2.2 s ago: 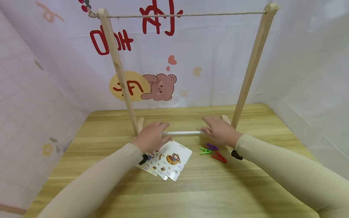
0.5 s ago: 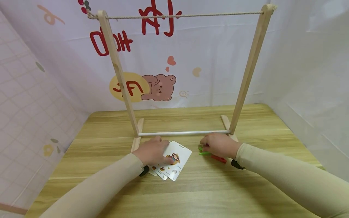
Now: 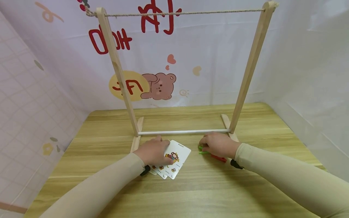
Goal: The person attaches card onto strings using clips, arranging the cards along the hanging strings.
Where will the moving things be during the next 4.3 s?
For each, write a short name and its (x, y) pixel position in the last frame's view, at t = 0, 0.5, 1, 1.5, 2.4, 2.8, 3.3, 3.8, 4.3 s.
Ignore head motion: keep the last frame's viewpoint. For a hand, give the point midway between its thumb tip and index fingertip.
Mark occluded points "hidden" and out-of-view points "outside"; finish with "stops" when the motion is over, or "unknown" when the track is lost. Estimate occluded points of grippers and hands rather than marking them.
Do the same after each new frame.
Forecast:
white monkey card: (173, 159) (172, 158) (170, 157) (169, 157) (166, 156) (165, 156) stops
left hand: (171, 154) (171, 155) (169, 156) (168, 156) (167, 154) (167, 151) (167, 150) (167, 148) (167, 146)

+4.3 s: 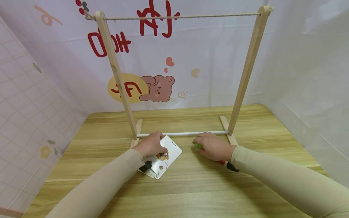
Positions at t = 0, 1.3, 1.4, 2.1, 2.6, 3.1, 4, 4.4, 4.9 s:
white monkey card: (164, 156) (163, 148) (163, 147) (163, 139) (164, 134) (164, 128) (163, 121) (162, 118) (160, 114)
green clothespin: (198, 147) (199, 139) (199, 139) (198, 132) (197, 128) (196, 126) (194, 121) (193, 117) (191, 113)
left hand: (166, 147) (165, 132) (165, 131) (163, 127) (162, 121) (161, 118) (156, 111) (154, 109) (153, 105)
right hand: (197, 148) (197, 141) (198, 140) (198, 134) (197, 129) (196, 127) (195, 121) (194, 118) (192, 114)

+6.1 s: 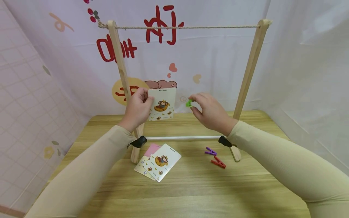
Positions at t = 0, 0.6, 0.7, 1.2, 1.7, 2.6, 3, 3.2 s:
white monkey card: (161, 104) (160, 98) (160, 96) (158, 88) (157, 82) (153, 69) (152, 64) (152, 61)
green clothespin: (189, 104) (186, 96) (185, 95) (183, 86) (178, 77) (169, 59) (163, 48) (160, 42)
left hand: (153, 96) (150, 89) (150, 87) (148, 78) (146, 71) (142, 57) (140, 50) (139, 48)
right hand: (190, 105) (188, 97) (188, 95) (185, 86) (180, 76) (171, 58) (165, 47) (162, 40)

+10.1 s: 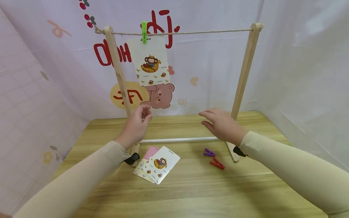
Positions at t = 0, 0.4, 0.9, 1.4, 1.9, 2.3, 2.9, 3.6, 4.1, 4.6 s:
left hand: (151, 112) (160, 132) (163, 145) (164, 152) (164, 158) (163, 158) (164, 157) (165, 158) (167, 158) (167, 156)
right hand: (201, 120) (205, 134) (207, 143) (207, 149) (207, 154) stops

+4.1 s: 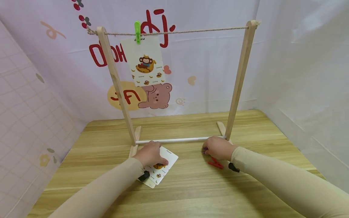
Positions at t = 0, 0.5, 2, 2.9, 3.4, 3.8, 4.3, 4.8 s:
white monkey card: (159, 165) (159, 165) (161, 163) (161, 159) (161, 157) (162, 156) (163, 155) (164, 153)
purple clothespin: (206, 150) (206, 150) (206, 150) (205, 149) (204, 146) (204, 145) (203, 142) (203, 140)
left hand: (165, 158) (165, 157) (165, 148) (164, 140) (164, 138) stops
right hand: (206, 154) (206, 154) (206, 154) (208, 154) (208, 152) (207, 150) (206, 148) (204, 144)

